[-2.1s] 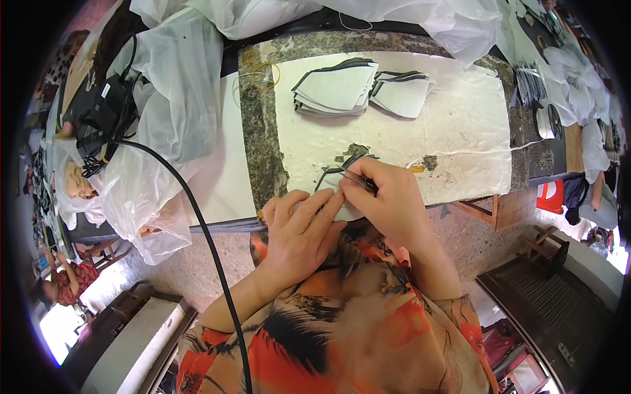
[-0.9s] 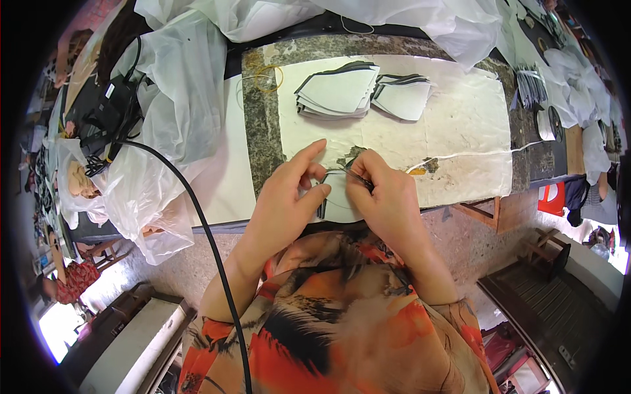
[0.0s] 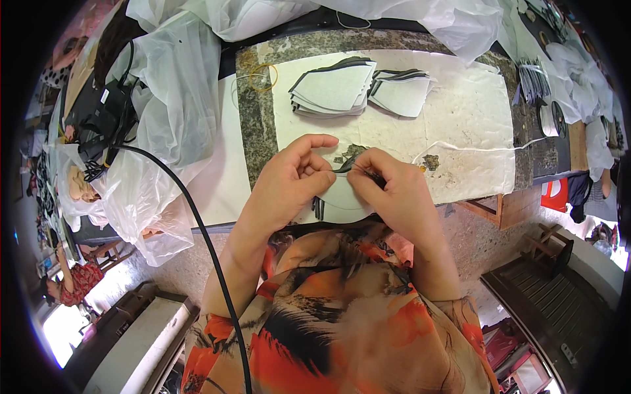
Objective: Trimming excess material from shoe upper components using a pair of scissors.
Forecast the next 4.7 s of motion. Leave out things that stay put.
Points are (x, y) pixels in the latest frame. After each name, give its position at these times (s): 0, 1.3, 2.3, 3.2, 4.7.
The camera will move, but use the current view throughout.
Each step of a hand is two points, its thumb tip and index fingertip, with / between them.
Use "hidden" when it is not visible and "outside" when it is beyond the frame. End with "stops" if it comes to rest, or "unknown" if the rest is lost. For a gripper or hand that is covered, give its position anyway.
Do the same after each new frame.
small black thread snips: (369, 174) (374, 170) (384, 160) (399, 157) (393, 159)
thin white tape strip: (454, 147) (467, 138) (471, 140) (473, 150) (476, 140)
left hand: (331, 176)/(333, 146) (333, 182)/(339, 166) (330, 194)/(349, 182) (330, 189)/(339, 174) (358, 182)/(350, 174)
right hand: (356, 177)/(361, 173) (369, 178)/(374, 168) (377, 166)/(384, 158) (378, 173)/(379, 181) (370, 167)/(367, 168)

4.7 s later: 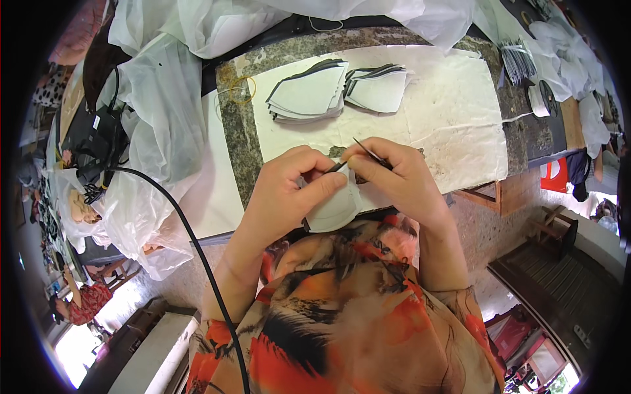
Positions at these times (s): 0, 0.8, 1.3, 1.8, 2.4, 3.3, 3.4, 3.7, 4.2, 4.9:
small black thread snips: (375, 157) hidden hidden (359, 138) (380, 155) (384, 154) (385, 154) (384, 171) (384, 188) (454, 89)
grey shoe upper piece with black edge: (332, 195) (329, 194) (330, 195) (329, 194) (327, 194) (331, 192) (332, 191) (325, 200) (326, 200) (392, 102)
thin white tape strip: (458, 128) (460, 125) (463, 124) (459, 123) (448, 123) (446, 122) (447, 120) (449, 120) (448, 120) (513, 109)
left hand: (341, 183)/(333, 176) (333, 179)/(334, 171) (333, 178)/(334, 168) (326, 174)/(329, 168) (319, 162)/(334, 157) (316, 206)/(332, 163) (316, 200)/(330, 162) (308, 155)/(335, 165) (335, 172)/(350, 169) (313, 189)/(327, 184)
right hand: (352, 167)/(351, 168) (351, 166)/(356, 169) (353, 156)/(353, 186) (360, 142)/(355, 167) (352, 164)/(355, 158) (355, 164)/(357, 159) (356, 164)/(359, 161) (350, 171)/(354, 165) (346, 177)/(356, 169) (444, 83)/(438, 88)

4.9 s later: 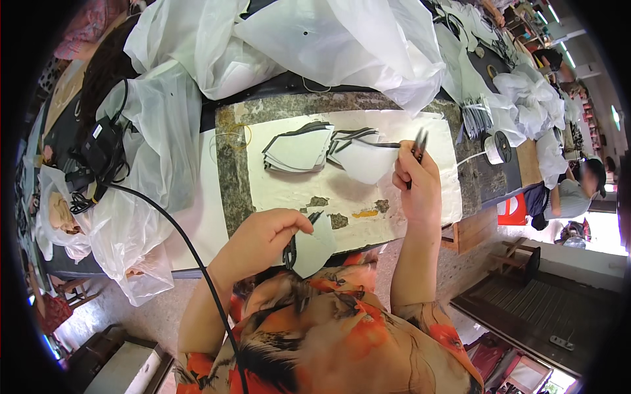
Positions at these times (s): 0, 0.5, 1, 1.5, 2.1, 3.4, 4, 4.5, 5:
small black thread snips: (418, 150) (393, 173) (339, 268) (334, 289) (311, 237) (316, 219) (325, 210) (324, 199) (325, 199)
grey shoe upper piece with black edge: (367, 161) (354, 154) stops
grey shoe upper piece with black edge: (313, 248) (313, 248) (313, 248) (308, 242) (297, 248) (306, 246) (309, 243) (316, 239) (320, 239)
thin white tape strip: (467, 159) (467, 159) (415, 214) (395, 227) (397, 204) (403, 203) (405, 202) (413, 184) (422, 183)
left hand: (295, 231)/(306, 227) (307, 212)/(321, 194) (311, 254)/(310, 256) (296, 269)/(307, 253) (292, 273)/(299, 259) (296, 261)/(300, 239) (301, 257)/(301, 236) (304, 256)/(306, 234) (302, 254)/(306, 232)
right hand: (410, 145)/(405, 149) (373, 178)/(368, 170) (321, 275)/(317, 263) (316, 292)/(313, 285) (304, 240)/(309, 235) (314, 224)/(320, 217) (320, 216)/(329, 209) (317, 206)/(330, 199) (319, 207)/(326, 203)

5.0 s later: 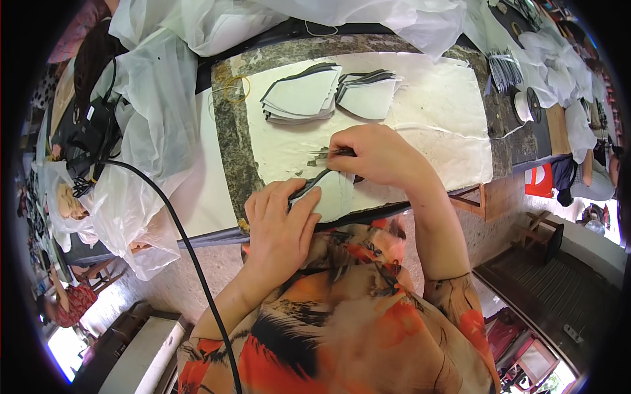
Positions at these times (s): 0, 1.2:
small black thread snips: (337, 153) (355, 161)
grey shoe upper piece with black edge: (328, 197) (314, 213)
right hand: (331, 162)/(339, 158) (338, 181)/(342, 182)

